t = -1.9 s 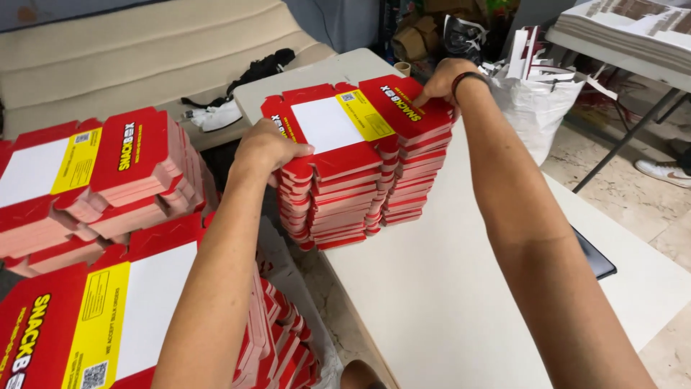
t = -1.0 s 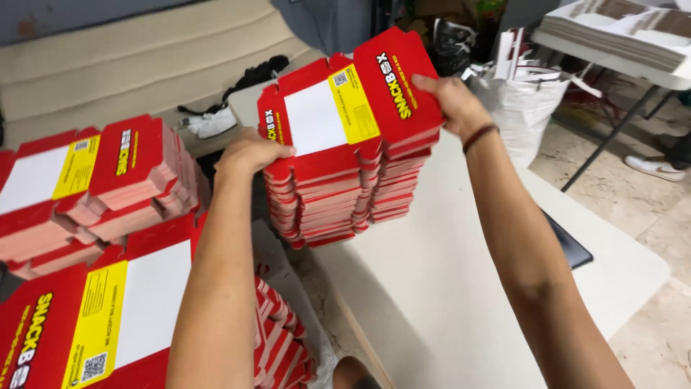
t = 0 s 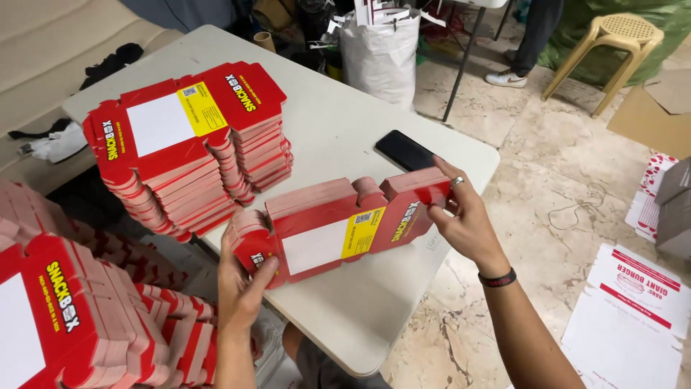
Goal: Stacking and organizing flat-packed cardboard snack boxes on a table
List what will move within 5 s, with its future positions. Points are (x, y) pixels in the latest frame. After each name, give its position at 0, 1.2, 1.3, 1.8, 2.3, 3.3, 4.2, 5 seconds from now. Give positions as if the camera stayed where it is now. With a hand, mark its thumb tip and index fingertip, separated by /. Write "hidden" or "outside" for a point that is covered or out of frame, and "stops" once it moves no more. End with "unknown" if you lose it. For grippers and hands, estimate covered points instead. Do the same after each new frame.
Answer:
bundle of flat red snack boxes: (345, 229) outside outside outside outside outside outside outside
left hand: (271, 256)/(232, 206) outside outside outside outside outside outside outside
right hand: (437, 205)/(438, 160) outside outside outside outside outside outside outside

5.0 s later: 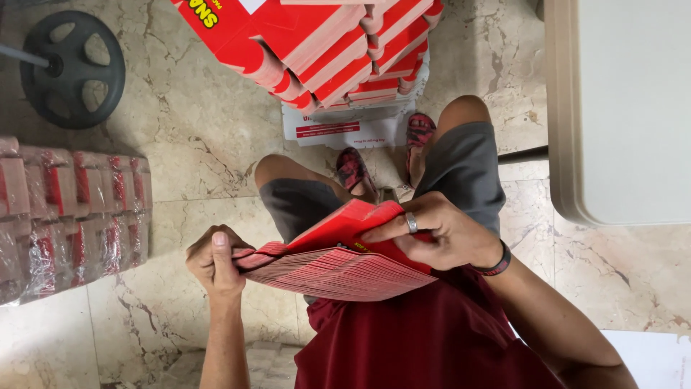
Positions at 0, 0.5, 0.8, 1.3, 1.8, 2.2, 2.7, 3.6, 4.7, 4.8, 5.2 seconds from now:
bundle of flat red snack boxes: (340, 261) (336, 259) (332, 261) (329, 261) (324, 257) (322, 256) (318, 252) (316, 252) (311, 252) stops
left hand: (221, 234)/(250, 258) (219, 233)/(248, 257) (221, 232)/(248, 256) (213, 263)/(245, 258) (212, 254)/(232, 262) (212, 255)/(234, 261) (210, 253)/(232, 261) (212, 252)/(231, 261) (213, 250)/(233, 257) stops
right hand: (393, 245)/(368, 237) (385, 256)/(364, 226) (385, 254)/(361, 228) (376, 250)/(360, 226) (371, 271)/(351, 221) (368, 227)/(349, 218) (363, 274)/(342, 223) (353, 272)/(332, 225) (347, 276)/(325, 227) (347, 273)/(325, 227) (350, 229)/(318, 225)

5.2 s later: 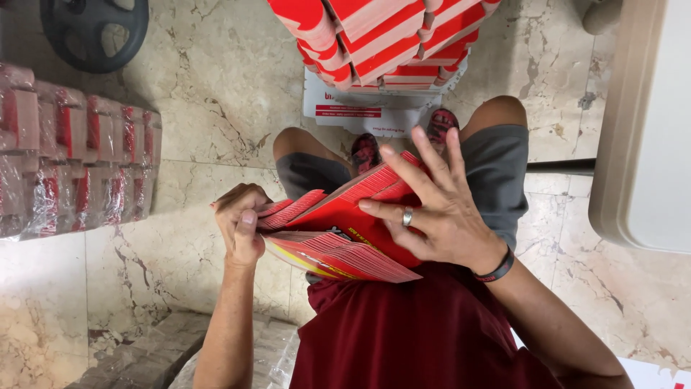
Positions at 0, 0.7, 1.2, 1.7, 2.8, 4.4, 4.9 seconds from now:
bundle of flat red snack boxes: (343, 229) (341, 228) (339, 228) (337, 227) (335, 232) (396, 199) hidden
left hand: (248, 210)/(260, 221) (249, 209)/(262, 220) (251, 210)/(259, 222) (250, 209)/(259, 221) (254, 210)/(260, 222) (319, 243)/(341, 199) unknown
right hand: (390, 212)/(359, 202) (377, 225)/(359, 207) (365, 260)/(353, 213) (365, 220)/(352, 209) (365, 240)/(349, 217) unknown

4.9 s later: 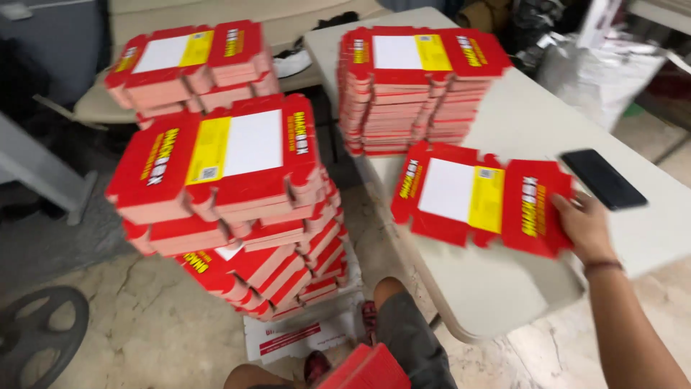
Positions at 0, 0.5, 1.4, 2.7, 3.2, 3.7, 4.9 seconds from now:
bundle of flat red snack boxes: (362, 373) (457, 278) (512, 224) (530, 232) (552, 244) (471, 172) (207, 148)
right hand: (553, 195)/(557, 201) (684, 295)/(603, 189) (630, 276)/(682, 261) (649, 291)/(651, 274) (657, 302)/(664, 287) (572, 172)/(561, 150) (271, 112)/(307, 149)

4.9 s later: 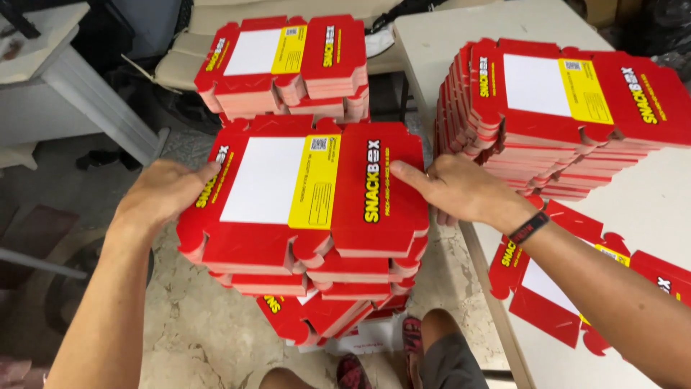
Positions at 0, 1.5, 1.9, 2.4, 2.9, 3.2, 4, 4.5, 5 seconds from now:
left hand: (218, 161)/(208, 199) outside outside/(298, 385) outside/(297, 382) (473, 356)/(478, 352) (518, 271)/(522, 256) (569, 334)/(572, 329) outside outside/(343, 388)
right hand: (392, 170)/(418, 210) (469, 335)/(468, 332) (469, 334)/(470, 328) (505, 342)/(504, 320) (598, 264)/(591, 253) (599, 280)/(592, 260) (601, 269)/(599, 256) (600, 248)/(616, 262) (588, 249)/(584, 237)

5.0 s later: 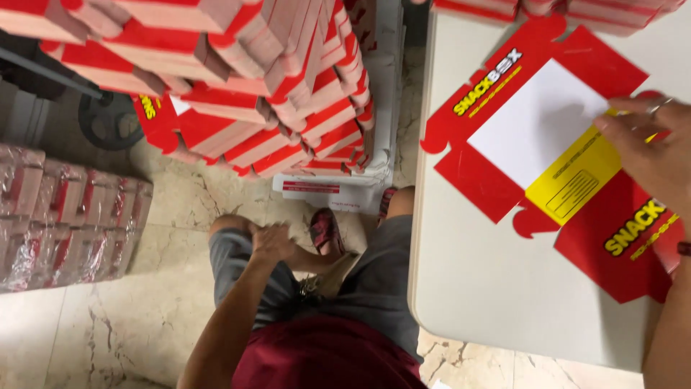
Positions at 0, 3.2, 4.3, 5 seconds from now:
left hand: (296, 238)/(288, 228) (348, 174)/(346, 121) (356, 159)/(345, 105) (344, 147)/(322, 85)
right hand: (602, 118)/(607, 101) (623, 123)/(649, 153) (622, 127)/(638, 130) (646, 118)/(668, 95)

